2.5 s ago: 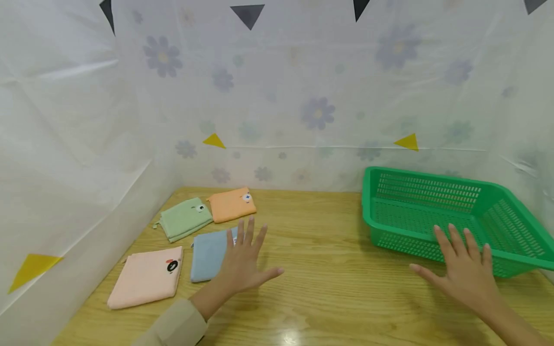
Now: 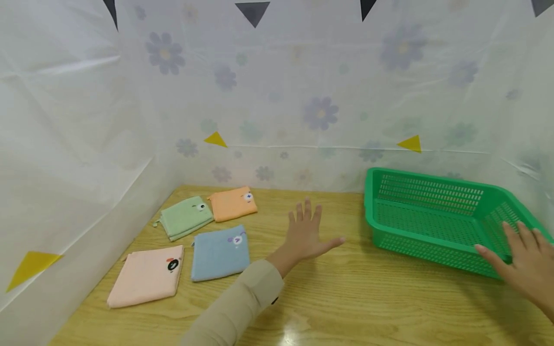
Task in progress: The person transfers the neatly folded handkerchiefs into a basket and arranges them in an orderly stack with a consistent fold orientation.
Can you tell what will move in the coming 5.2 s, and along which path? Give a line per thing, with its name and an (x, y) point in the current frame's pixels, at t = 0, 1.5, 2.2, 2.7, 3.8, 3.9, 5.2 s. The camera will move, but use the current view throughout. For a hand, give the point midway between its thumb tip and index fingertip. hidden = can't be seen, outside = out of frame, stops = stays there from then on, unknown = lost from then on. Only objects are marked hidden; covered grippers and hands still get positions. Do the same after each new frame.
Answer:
right hand: (496, 232) (518, 234) (514, 239) (521, 237) (521, 238) (520, 237) (506, 239)

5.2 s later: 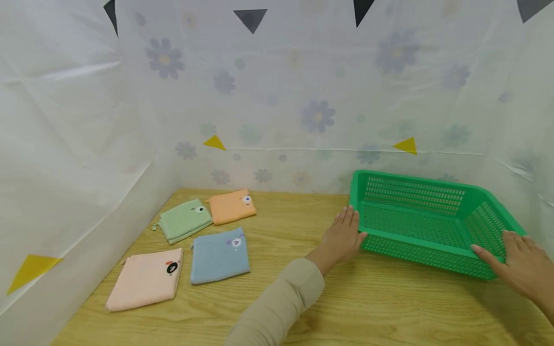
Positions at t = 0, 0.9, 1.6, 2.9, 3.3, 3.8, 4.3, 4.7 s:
green plastic basket: (431, 225) (424, 224) (419, 223) (406, 220) (403, 220) (398, 219) (395, 218) (393, 218)
right hand: (496, 237) (487, 237) (481, 236) (466, 232) (462, 230) (458, 230) (452, 230) (450, 228)

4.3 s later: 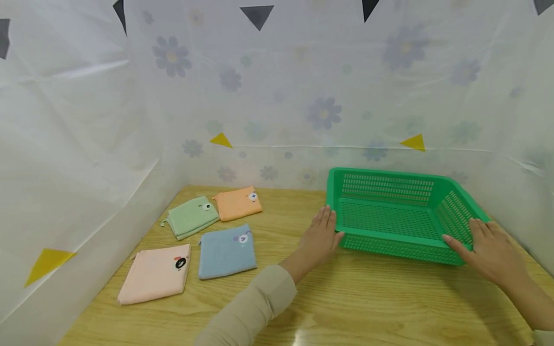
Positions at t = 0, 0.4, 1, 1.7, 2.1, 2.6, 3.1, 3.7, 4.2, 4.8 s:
right hand: (461, 228) (459, 227) (459, 228) (458, 228) (458, 228) (456, 223) stops

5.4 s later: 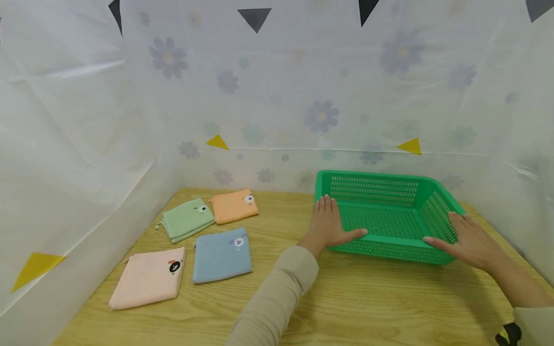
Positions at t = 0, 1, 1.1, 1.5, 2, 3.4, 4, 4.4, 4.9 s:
green plastic basket: (385, 217) (380, 217) (380, 217) (377, 217) hidden (365, 215) (360, 214) stops

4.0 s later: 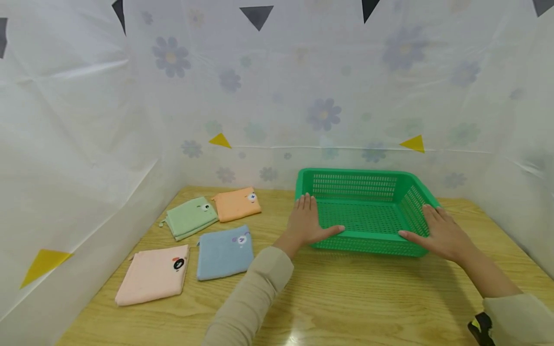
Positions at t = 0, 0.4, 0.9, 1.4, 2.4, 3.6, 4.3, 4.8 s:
green plastic basket: (363, 212) (360, 212) (359, 212) (359, 212) (358, 212) (348, 210) hidden hidden

